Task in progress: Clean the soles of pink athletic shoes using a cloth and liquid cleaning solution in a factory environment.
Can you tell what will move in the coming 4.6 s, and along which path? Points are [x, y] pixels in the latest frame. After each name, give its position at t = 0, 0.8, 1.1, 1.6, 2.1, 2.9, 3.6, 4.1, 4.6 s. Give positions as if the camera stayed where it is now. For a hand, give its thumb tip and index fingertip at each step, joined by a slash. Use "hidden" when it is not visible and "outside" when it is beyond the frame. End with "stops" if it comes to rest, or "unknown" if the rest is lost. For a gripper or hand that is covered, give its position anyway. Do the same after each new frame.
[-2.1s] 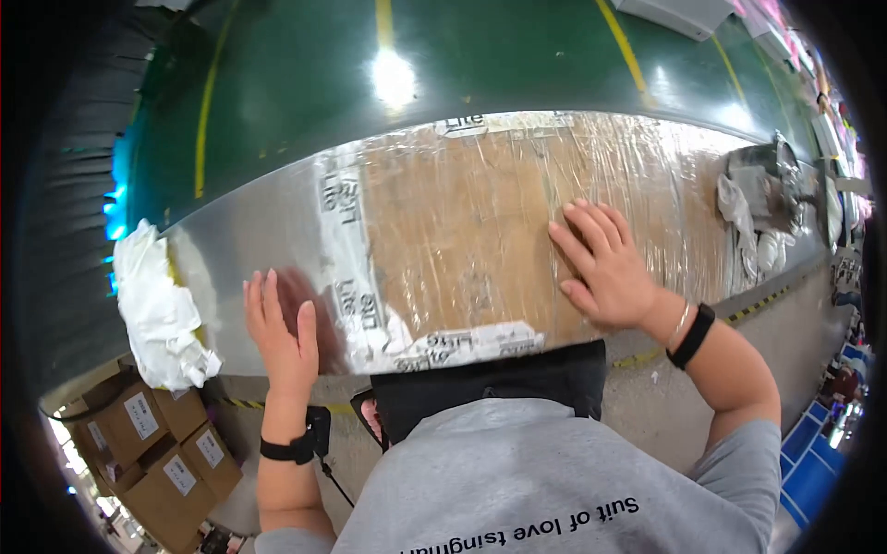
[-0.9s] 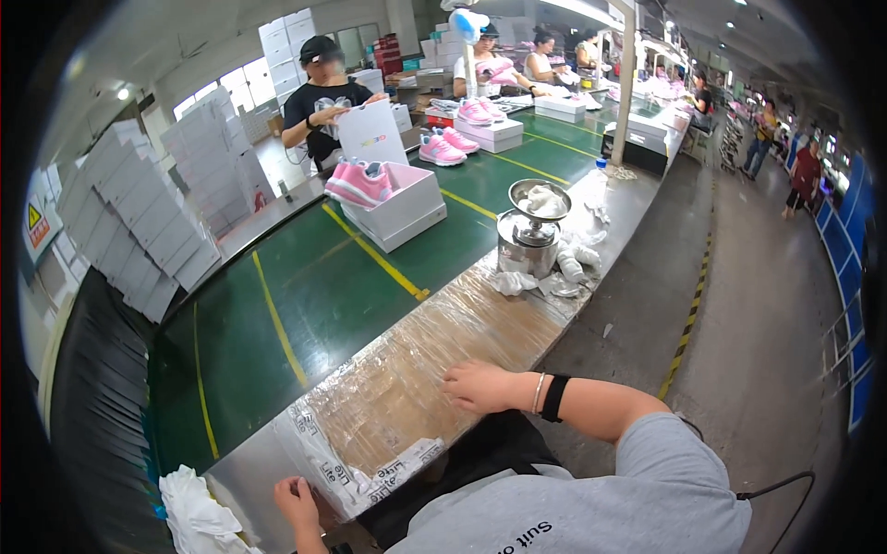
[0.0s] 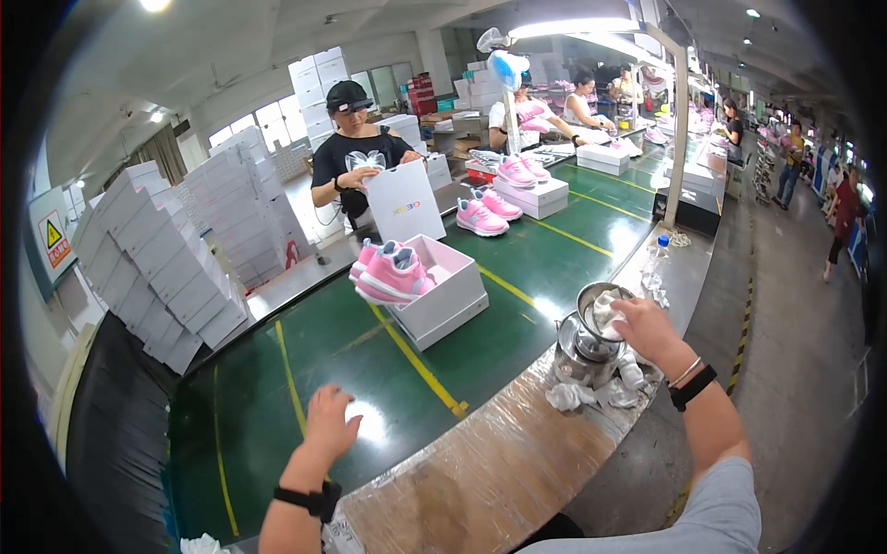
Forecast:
white wiping cloth: [607, 313] [612, 309] [602, 305] [487, 440] [405, 472] [463, 439] [420, 432] [454, 524] [432, 441]
pink athletic shoe: [394, 277] [408, 272] [340, 330] [414, 503] [400, 512] [411, 508] [413, 491] [383, 468] [406, 503]
left hand: [360, 421]/[351, 404] [375, 286]/[370, 278] [304, 335]/[301, 339] [368, 520]/[386, 519] [370, 528]/[383, 526] [372, 518]/[390, 515] [375, 491]/[393, 492] [351, 489]/[365, 480] [362, 513]/[384, 508]
right hand: [619, 327]/[617, 310] [627, 313]/[614, 299] [615, 306]/[604, 294] [503, 443]/[483, 418] [419, 492]/[406, 485] [473, 442]/[455, 434] [435, 447]/[413, 434] [470, 530]/[453, 529] [433, 469]/[412, 455]

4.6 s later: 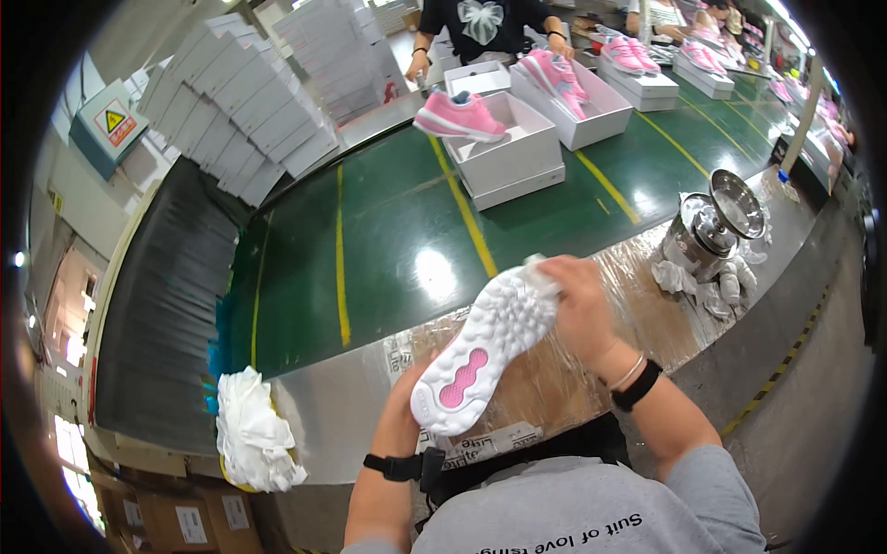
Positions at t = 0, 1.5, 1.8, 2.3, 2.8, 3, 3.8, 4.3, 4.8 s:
white wiping cloth: [541, 277] [603, 287] [599, 287] [614, 309] [502, 345] [562, 292] [544, 297] [507, 391] [437, 365]
pink athletic shoe: [484, 349] [387, 175] stops
pink athletic shoe: [460, 118] [444, 120] [445, 124] [406, 141] [493, 373] [491, 367] [476, 368] [491, 355] [499, 346]
left hand: [432, 352]/[456, 350] [425, 109]/[429, 106] [407, 132]/[413, 132] [351, 150]/[354, 159] [442, 370]/[462, 377] [443, 369]/[464, 375] [461, 397]/[479, 405] [459, 368]/[478, 371] [465, 355]/[484, 362]
right hand: [532, 311]/[517, 287] [617, 289]/[605, 268] [614, 290]/[601, 269] [624, 312]/[615, 284] [533, 362]/[512, 337] [564, 314]/[554, 294] [558, 310]/[543, 291] [526, 371]/[506, 356] [478, 374]/[447, 364]

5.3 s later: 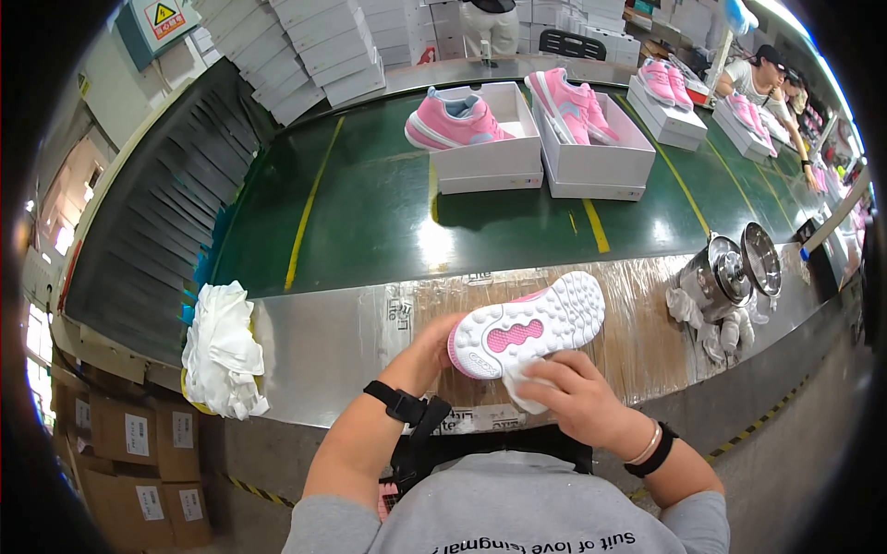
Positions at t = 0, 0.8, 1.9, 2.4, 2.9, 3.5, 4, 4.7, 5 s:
white wiping cloth: [524, 385] [549, 293] [591, 346] [483, 321] [606, 328] [614, 320] [780, 263] [735, 258] [758, 236]
pink athletic shoe: [527, 327] [510, 337] [494, 305] [498, 282] [449, 35] [448, 108] stops
pink athletic shoe: [557, 107] [557, 107] [557, 107] [557, 107] [557, 107] [557, 107] [546, 103] [543, 274] [518, 314]
left hand: [475, 313]/[489, 319] [467, 313]/[481, 328] [443, 289]/[468, 292] [432, 263]/[447, 275] [410, 65]/[407, 56] [498, 87]/[509, 81] [503, 92]/[505, 87] [493, 245]/[498, 256] [457, 298]/[467, 309]
right hand: [540, 406]/[518, 389] [545, 312]/[533, 290] [596, 353]/[589, 326] [508, 335]/[487, 315] [614, 332]/[608, 309] [625, 328]/[619, 306] [782, 277]/[794, 252] [742, 270]/[739, 259] [766, 252]/[763, 229]

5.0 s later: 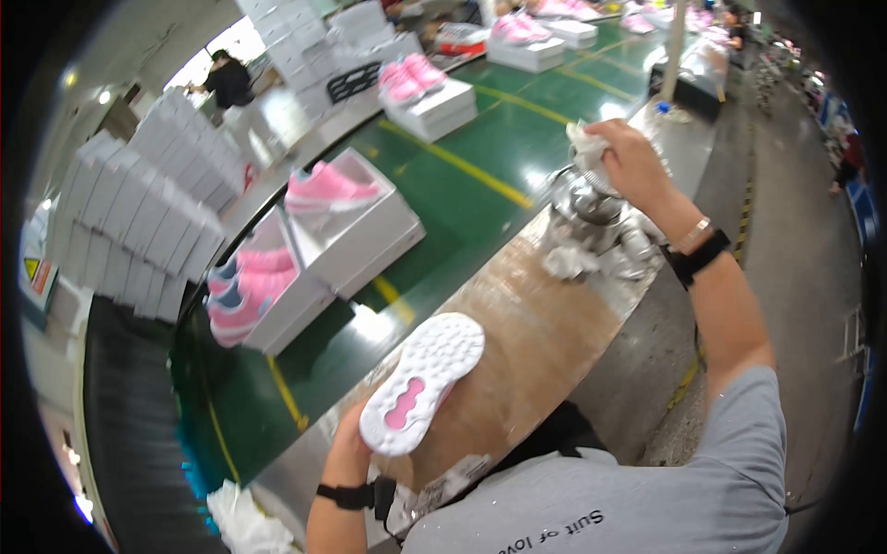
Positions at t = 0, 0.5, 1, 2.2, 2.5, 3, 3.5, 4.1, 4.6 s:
white wiping cloth: [589, 152] [468, 318] [429, 345] [491, 331] [485, 333] [479, 330] [430, 372] [448, 371] [419, 374]
pink athletic shoe: [423, 382] [424, 393] [421, 400] [357, 419] [357, 419] [385, 425] [400, 434] [401, 431] [398, 440]
left hand: [371, 401]/[386, 401] [388, 397]/[406, 401] [392, 394]/[410, 403] [319, 438]/[335, 428] [315, 437]/[333, 430] [337, 430]/[354, 434] [359, 430]/[373, 434] [361, 432]/[375, 435] [362, 435]/[373, 442]
right hand: [607, 160]/[589, 141] [473, 336]/[458, 323] [445, 357]/[426, 340] [495, 325]/[483, 306] [487, 327]/[474, 309] [483, 328]/[469, 307] [447, 371]/[430, 359] [458, 376]/[445, 359] [439, 377]/[423, 365]

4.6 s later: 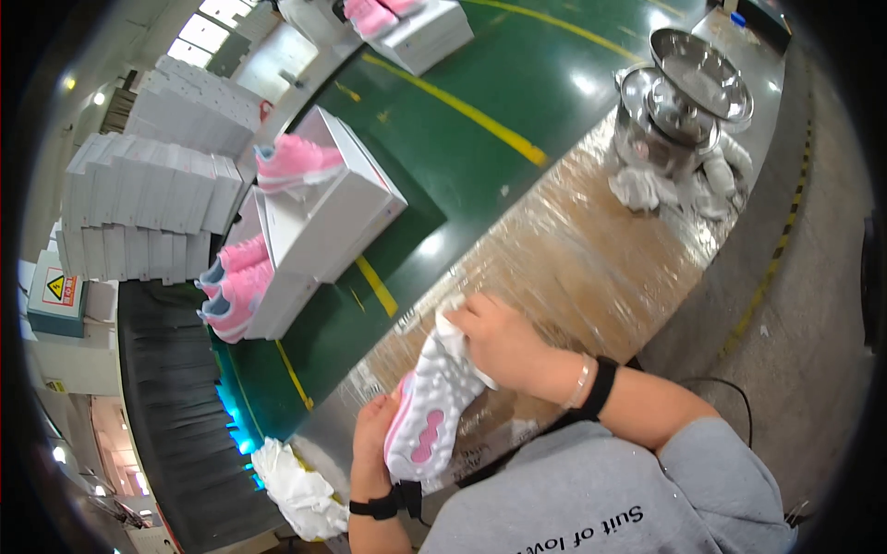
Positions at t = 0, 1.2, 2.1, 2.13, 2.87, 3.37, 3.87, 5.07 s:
white wiping cloth: [455, 330] [530, 297] [440, 381] [451, 375] [436, 307] [476, 325] [416, 413] [500, 259]
pink athletic shoe: [434, 399] [433, 390] [438, 356] [439, 358] [451, 354] [426, 286] [362, 309] [245, 313]
pink athletic shoe: [298, 163] [298, 163] [298, 163] [298, 163] [298, 163] [298, 163] [298, 163] [279, 228]
left hand: [395, 394]/[407, 399] [391, 395]/[407, 398] [390, 370]/[413, 369] [391, 368]/[414, 369] [404, 357]/[425, 355] [373, 341]/[391, 316] [306, 352]/[321, 332] [253, 238]/[247, 227]
right hand: [478, 332]/[458, 318] [536, 294]/[521, 272] [475, 390]/[447, 386] [484, 381]/[455, 378] [470, 331]/[437, 315] [493, 324]/[459, 318] [447, 395]/[404, 412] [523, 266]/[488, 240]

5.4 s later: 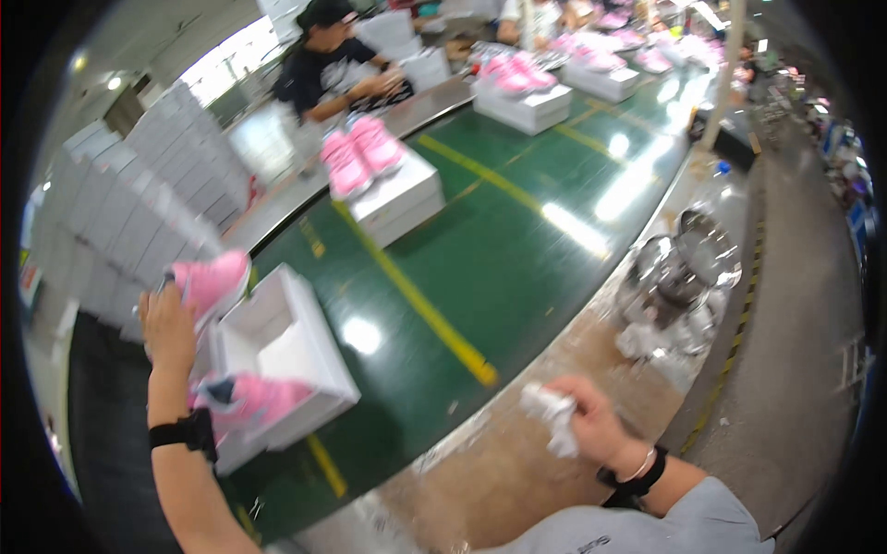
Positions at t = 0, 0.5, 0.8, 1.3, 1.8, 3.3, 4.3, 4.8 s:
white wiping cloth: [552, 413] [589, 416] [502, 446] [461, 475] [518, 419] outside [496, 535] outside
pink athletic shoe: [205, 287] [449, 481] [454, 500] [462, 501] [468, 500] [463, 440] [439, 437] [457, 458]
left hand: [190, 307]/[178, 295] [405, 485]/[430, 487] [430, 498]/[444, 504] [428, 499]/[441, 505] [430, 494]/[446, 503] [427, 473]/[453, 447] [410, 468]/[434, 446] [431, 493]/[450, 474]
right hand: [559, 411]/[545, 389] [591, 408]/[584, 387] [521, 468]/[502, 459] [487, 482]/[467, 473] [536, 431]/[521, 417] [525, 534]/[505, 547] [529, 517]/[503, 524] [503, 533]/[480, 539]

